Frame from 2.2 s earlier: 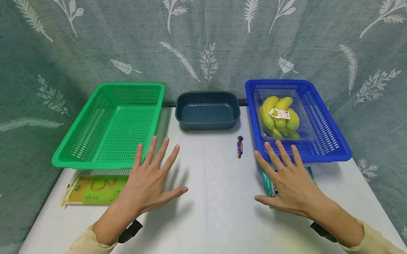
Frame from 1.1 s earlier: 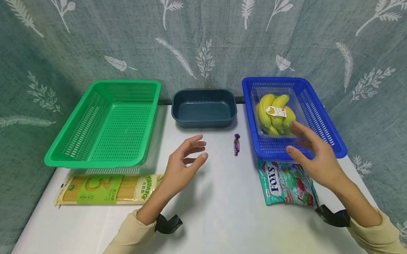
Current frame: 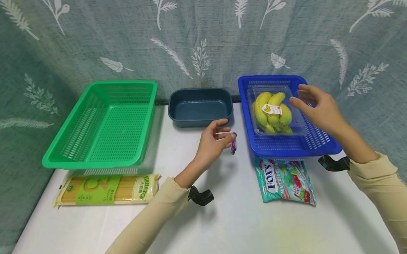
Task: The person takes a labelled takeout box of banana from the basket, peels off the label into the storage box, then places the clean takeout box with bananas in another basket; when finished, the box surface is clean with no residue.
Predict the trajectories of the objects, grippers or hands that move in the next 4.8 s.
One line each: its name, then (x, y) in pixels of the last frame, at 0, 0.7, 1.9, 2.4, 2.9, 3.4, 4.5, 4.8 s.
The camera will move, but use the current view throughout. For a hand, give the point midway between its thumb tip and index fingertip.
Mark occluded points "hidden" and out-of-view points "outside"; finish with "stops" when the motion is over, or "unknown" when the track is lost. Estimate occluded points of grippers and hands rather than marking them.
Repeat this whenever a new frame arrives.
clear plastic box of bananas: (273, 111) (273, 111) (273, 111) (274, 111) (275, 110) (282, 103) (270, 86) (254, 90)
white banana label sticker: (272, 109) (272, 109) (272, 109) (272, 110) (272, 109) (277, 102) (267, 86) (250, 91)
left hand: (226, 128) (240, 127) (244, 127) (244, 128) (243, 129) (244, 129) (235, 117) (229, 110)
right hand: (289, 93) (288, 84) (283, 93) (278, 98) (280, 95) (294, 84) (288, 73) (275, 78)

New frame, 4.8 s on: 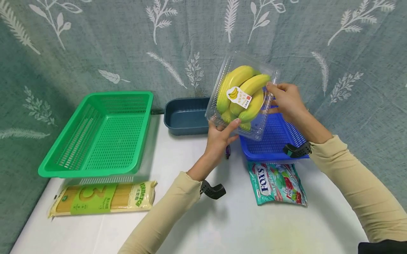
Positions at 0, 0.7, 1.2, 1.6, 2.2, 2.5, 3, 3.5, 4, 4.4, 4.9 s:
clear plastic box of bananas: (242, 96) (227, 108) (215, 116) (207, 127) (202, 134) (199, 144) (198, 162) (199, 173) stops
white banana label sticker: (239, 97) (220, 108) (206, 113) (197, 122) (192, 126) (190, 135) (188, 153) (190, 163) stops
left hand: (222, 116) (200, 121) (183, 123) (171, 127) (161, 132) (159, 141) (160, 159) (166, 170) (167, 173) stops
right hand: (262, 86) (255, 88) (246, 96) (238, 112) (232, 130) (230, 142) (227, 158) (223, 171) (223, 175) (226, 172) (227, 175)

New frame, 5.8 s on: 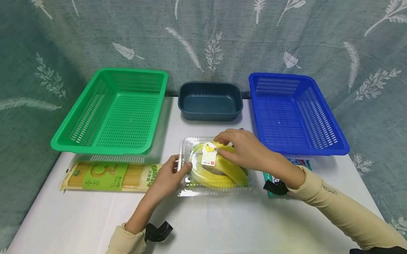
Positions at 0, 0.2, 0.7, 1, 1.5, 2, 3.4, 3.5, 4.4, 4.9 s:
white banana label sticker: (209, 154) (209, 154) (209, 155) (208, 156) (209, 156) (208, 156) (208, 160) (208, 160) (205, 161) hidden
right hand: (211, 147) (204, 145) (202, 145) (201, 146) (203, 147) (203, 145) (201, 151) (201, 151) (202, 157) (200, 160)

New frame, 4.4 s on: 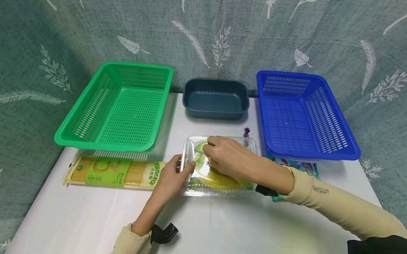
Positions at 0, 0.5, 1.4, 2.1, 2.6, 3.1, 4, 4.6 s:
white banana label sticker: (209, 162) hidden hidden hidden hidden hidden (212, 165) (219, 150)
left hand: (186, 159) (186, 159) (186, 159) (186, 159) (186, 159) (186, 159) (187, 159) (184, 148)
right hand: (206, 157) (204, 160) (204, 165) (207, 165) (207, 163) (207, 162) (208, 160) (218, 145)

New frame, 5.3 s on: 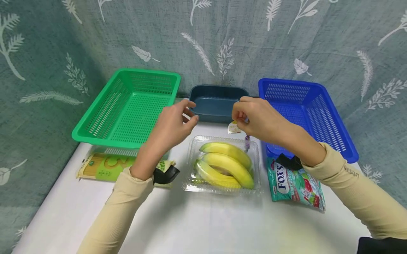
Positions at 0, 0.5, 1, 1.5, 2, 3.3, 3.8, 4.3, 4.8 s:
white banana label sticker: (234, 128) (242, 112) (237, 103) (234, 104) (232, 110) (225, 109) stops
left hand: (192, 112) (192, 93) (192, 97) (191, 96) (191, 98) (191, 99) (191, 100) (193, 99) (199, 91)
right hand: (231, 121) (237, 106) (231, 97) (228, 98) (224, 105) (219, 106) (221, 102) (225, 98) (234, 100)

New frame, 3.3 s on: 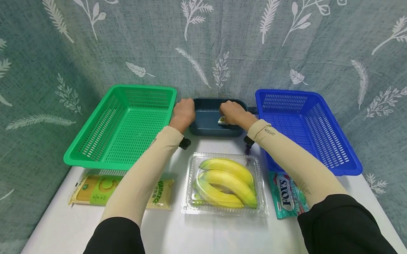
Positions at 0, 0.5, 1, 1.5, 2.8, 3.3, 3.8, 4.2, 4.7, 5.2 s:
left hand: (188, 112) (188, 112) (189, 111) (195, 104) (188, 134) (188, 157) (186, 169) (187, 170) (190, 171) (188, 173)
right hand: (217, 118) (218, 114) (222, 110) (232, 113) (258, 141) (260, 159) (258, 172) (258, 175) (253, 178) (253, 179)

